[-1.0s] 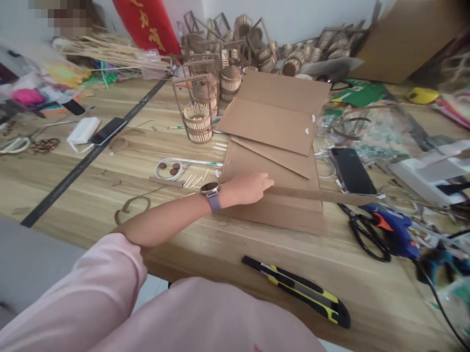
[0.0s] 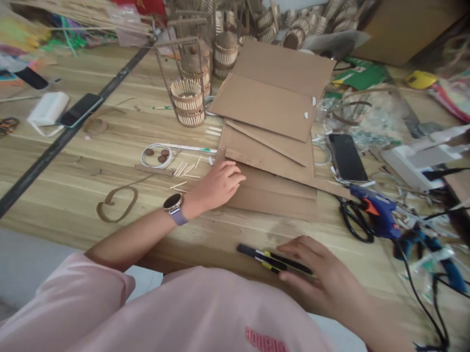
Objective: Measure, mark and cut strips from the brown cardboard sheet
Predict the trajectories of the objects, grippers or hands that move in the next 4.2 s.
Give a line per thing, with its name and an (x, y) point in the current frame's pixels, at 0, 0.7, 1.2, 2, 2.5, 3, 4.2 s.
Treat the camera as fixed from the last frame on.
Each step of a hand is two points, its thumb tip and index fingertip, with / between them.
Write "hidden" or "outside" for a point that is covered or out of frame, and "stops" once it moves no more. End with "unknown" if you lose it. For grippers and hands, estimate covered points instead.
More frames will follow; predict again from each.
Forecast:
yellow and black utility knife: (299, 267) (308, 258) (310, 259) (284, 211) (269, 208) (266, 207) hidden
left hand: (237, 182)/(245, 180) (230, 183)/(237, 179) (231, 187)/(238, 184) (240, 196)/(245, 184) (240, 195)/(246, 184) (246, 188)/(249, 181) (256, 190)/(264, 176)

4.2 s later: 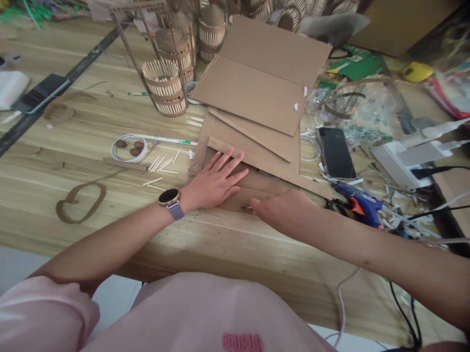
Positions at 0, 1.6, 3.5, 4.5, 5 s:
yellow and black utility knife: hidden (285, 213) (323, 224) (247, 207) (273, 212)

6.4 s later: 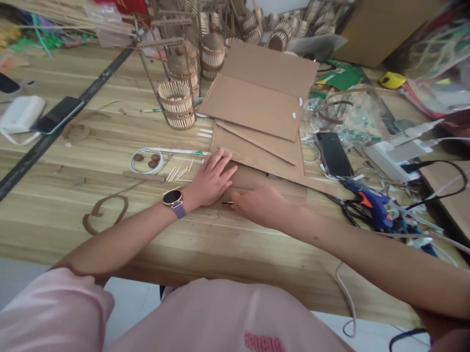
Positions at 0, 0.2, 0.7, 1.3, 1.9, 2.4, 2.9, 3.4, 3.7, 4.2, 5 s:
yellow and black utility knife: (234, 203) (230, 204) (230, 202) (229, 203) (229, 205) (254, 208) (281, 208) (231, 204) (229, 204) (274, 210) (233, 210)
brown cardboard sheet: (257, 171) (257, 171) (257, 171) (257, 171) (257, 171) (257, 171) (257, 171) (257, 171) (257, 171) (257, 171) (267, 177)
left hand: (229, 181)/(235, 169) (230, 181)/(236, 168) (230, 182)/(236, 168) (231, 182)/(236, 168) (232, 183)/(238, 168) (232, 184)/(238, 168) (232, 182)/(237, 169) (231, 182)/(237, 168) (231, 182)/(237, 168) (230, 182)/(237, 168) (240, 188)/(245, 173)
right hand: (236, 205)/(241, 204) (235, 205)/(239, 204) (234, 205)/(237, 202) (242, 201)/(237, 202) (253, 201)/(243, 206) (273, 209)/(264, 212) (278, 210)/(280, 209) (237, 203)/(240, 203) (243, 202)/(238, 204) (283, 210)/(281, 211) (239, 210)/(241, 207)

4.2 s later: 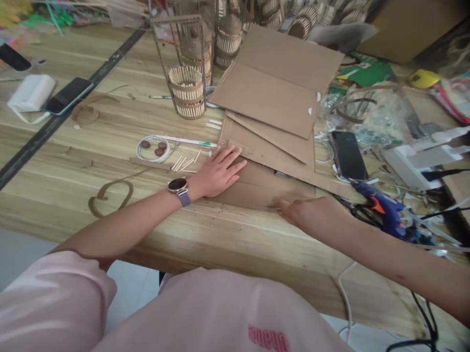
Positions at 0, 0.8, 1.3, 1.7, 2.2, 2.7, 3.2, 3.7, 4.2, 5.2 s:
yellow and black utility knife: (279, 208) (237, 205) (235, 205) (273, 212) (282, 211) (247, 208) (230, 206) (267, 212) (280, 211) (268, 208)
brown cardboard sheet: (266, 168) (275, 174) stops
left hand: (237, 176)/(245, 163) (246, 183)/(252, 169) (247, 184)/(254, 169) stops
right hand: (289, 209)/(286, 210) (243, 205)/(246, 202) (248, 203)/(243, 198) (253, 211)/(243, 202) (274, 211)/(259, 212) (253, 207)/(256, 207) (247, 204)/(244, 203) (245, 211)/(239, 201) (259, 207)/(249, 205) (243, 208)/(237, 203)

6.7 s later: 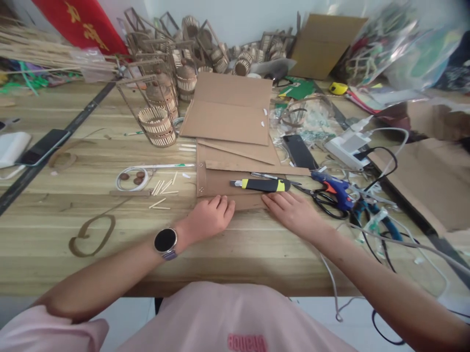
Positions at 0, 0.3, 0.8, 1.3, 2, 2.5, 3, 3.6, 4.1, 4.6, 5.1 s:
yellow and black utility knife: (263, 185) (263, 185) (263, 185) (263, 185) (263, 185) (263, 185) (263, 185) (275, 194) (341, 247) (327, 236) (324, 237)
brown cardboard sheet: (239, 176) (237, 173) (236, 169) (237, 170) (237, 169) (236, 174) (234, 191) (233, 190) (233, 191) (235, 190) (237, 189)
left hand: (221, 210)/(231, 202) (215, 199)/(219, 198) (217, 189)/(217, 193) (220, 187)/(217, 192) (227, 194)/(223, 193) (216, 207)/(225, 202) (210, 238)/(224, 228) (210, 237)/(224, 228) (209, 237)/(224, 228) (231, 235)/(236, 223) (251, 231)/(269, 226)
right hand: (270, 205)/(263, 198) (268, 196)/(260, 192) (265, 188)/(260, 186) (276, 186)/(270, 185) (279, 192)/(269, 185) (279, 205)/(271, 201) (267, 225)/(264, 218) (278, 204)/(271, 198) (336, 235)/(338, 260) (324, 246)/(315, 229) (325, 244)/(308, 227)

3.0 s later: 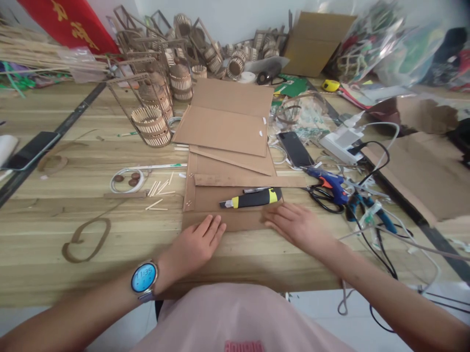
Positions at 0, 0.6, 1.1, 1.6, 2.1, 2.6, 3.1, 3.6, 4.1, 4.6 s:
yellow and black utility knife: (253, 198) (273, 191) (338, 241) (324, 231) (321, 232) (317, 227) (316, 226) (315, 230) (313, 232) (311, 235)
left hand: (209, 237)/(223, 227) (209, 237)/(222, 227) (208, 237)/(222, 227) (230, 233)/(235, 222) (249, 229)/(268, 224) (248, 221)/(267, 219) (251, 222)/(267, 220) (247, 220)/(266, 220) (255, 220)/(269, 214) (256, 216)/(269, 213)
right hand: (265, 222)/(263, 215) (276, 201)/(269, 195) (333, 230)/(336, 254) (322, 241)/(313, 224) (323, 239)/(306, 223) (319, 234)/(306, 217) (319, 233)/(305, 217) (319, 239)/(306, 223) (313, 240)/(304, 219) (311, 242)/(303, 224)

